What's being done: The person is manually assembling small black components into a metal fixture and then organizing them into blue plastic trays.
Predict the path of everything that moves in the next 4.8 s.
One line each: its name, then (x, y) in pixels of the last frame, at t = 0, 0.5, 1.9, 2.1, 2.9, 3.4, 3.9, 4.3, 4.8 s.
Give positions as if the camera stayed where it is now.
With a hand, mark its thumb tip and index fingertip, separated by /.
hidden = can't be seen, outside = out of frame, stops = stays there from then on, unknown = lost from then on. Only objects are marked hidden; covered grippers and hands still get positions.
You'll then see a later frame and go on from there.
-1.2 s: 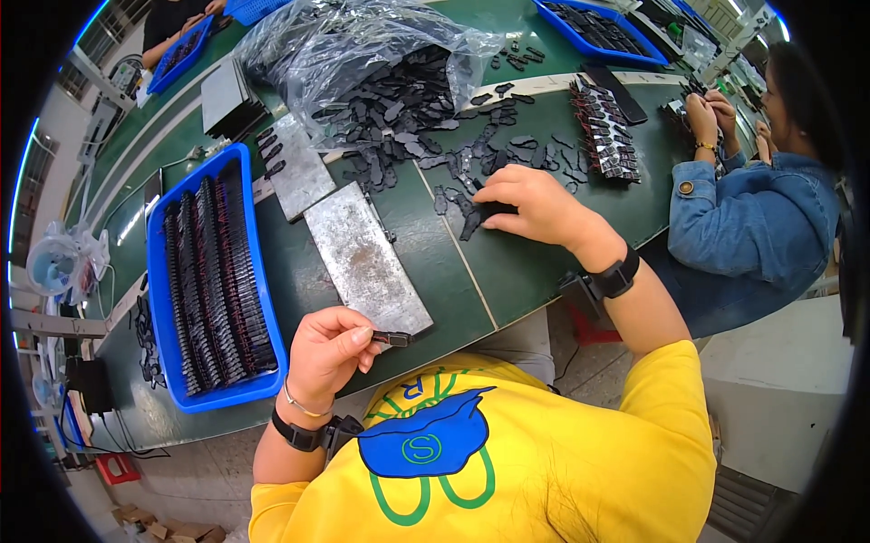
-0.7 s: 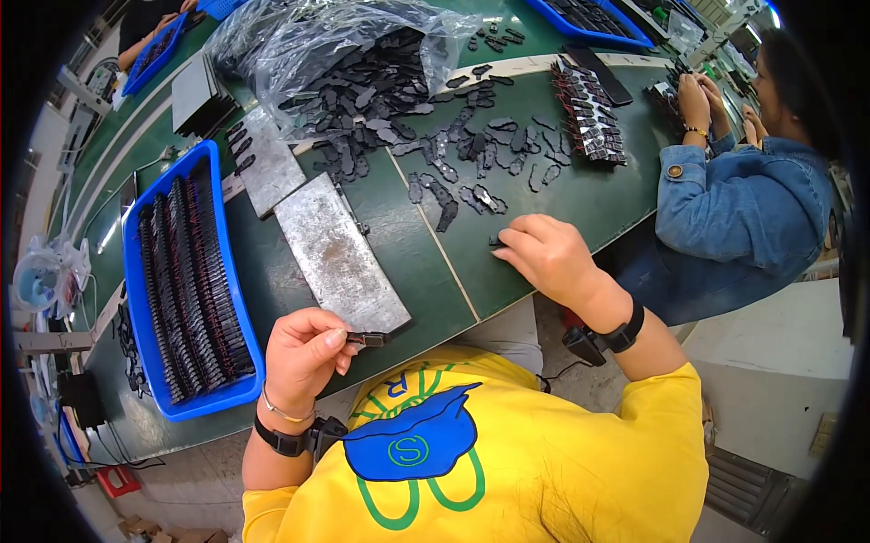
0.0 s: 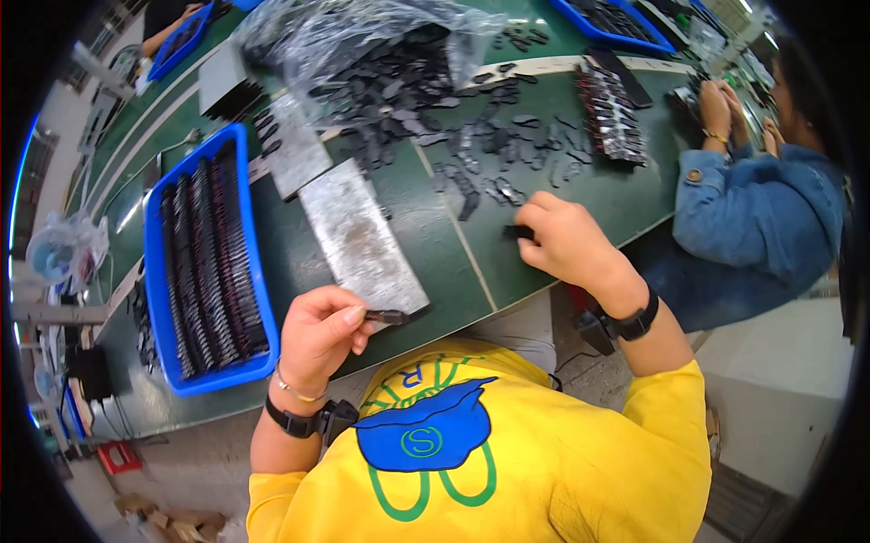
small black component body: (386, 316) (397, 291) (392, 305) (387, 303) (389, 322) (395, 323) (399, 327) (392, 333) hidden
flat black plastic cover piece: (519, 232) (448, 279) (395, 302) (390, 301) (391, 319) (397, 321) hidden hidden hidden
left hand: (356, 308)/(362, 306) (364, 286)/(371, 287) (375, 307)/(382, 303) (386, 317)/(381, 302) (379, 333)/(370, 322) (383, 332)/(374, 320) (368, 341)/(364, 318) (364, 350)/(373, 331) (221, 159)/(222, 150)
right hand: (532, 237)/(528, 223) (454, 290)/(448, 267) (419, 306)/(403, 292) (412, 305)/(398, 292) (404, 327)/(396, 306) (410, 329)/(405, 307) (407, 330)/(404, 320) (403, 338)/(400, 329) (507, 271)/(511, 268)

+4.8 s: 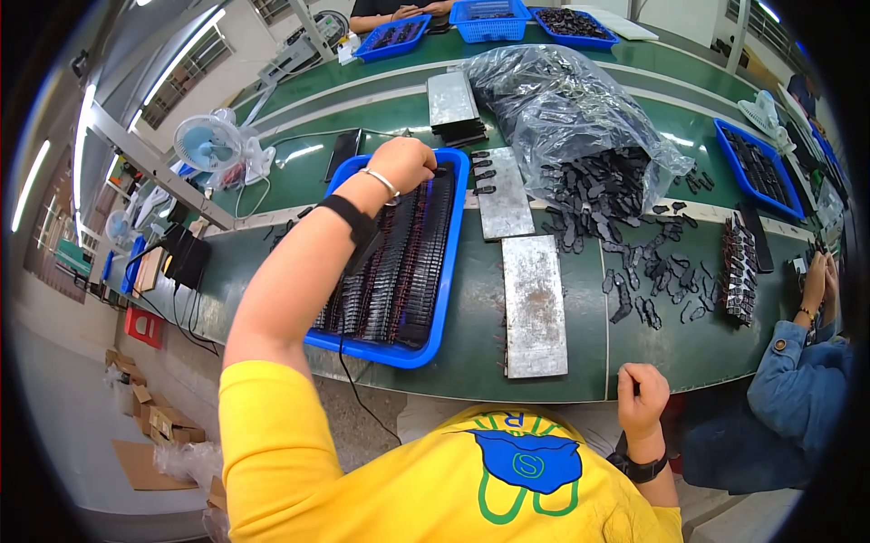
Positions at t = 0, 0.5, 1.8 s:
left hand: (429, 175)/(430, 168) (436, 171)/(439, 166) (499, 340)/(490, 319)
right hand: (620, 372)/(625, 370) (618, 375)/(622, 374) (517, 422)/(537, 357)

